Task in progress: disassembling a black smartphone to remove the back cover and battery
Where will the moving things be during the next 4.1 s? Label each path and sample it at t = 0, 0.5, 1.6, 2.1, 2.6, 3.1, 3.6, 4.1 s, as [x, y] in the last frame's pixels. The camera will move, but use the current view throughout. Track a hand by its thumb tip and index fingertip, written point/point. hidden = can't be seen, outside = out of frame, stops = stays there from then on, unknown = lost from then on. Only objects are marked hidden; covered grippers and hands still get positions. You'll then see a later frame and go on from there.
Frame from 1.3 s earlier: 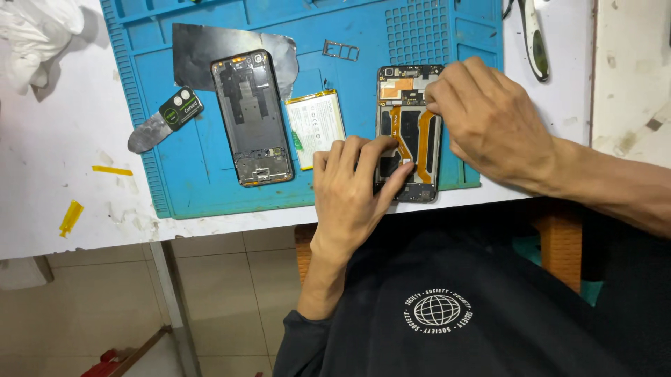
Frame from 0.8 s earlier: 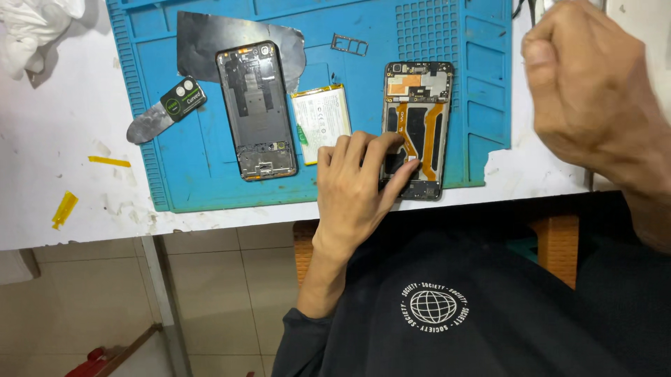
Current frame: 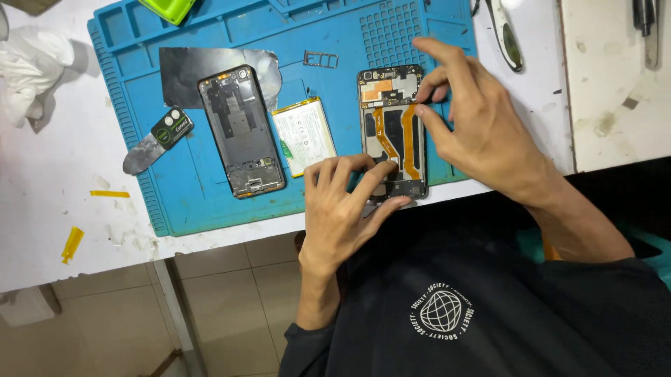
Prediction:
right hand: [419, 110]/[417, 43] [416, 109]/[424, 30] [420, 102]/[425, 11] [416, 108]/[418, 58] [419, 109]/[406, 86] [411, 102]/[414, 105] [429, 93]/[416, 100] [424, 101]/[408, 99]

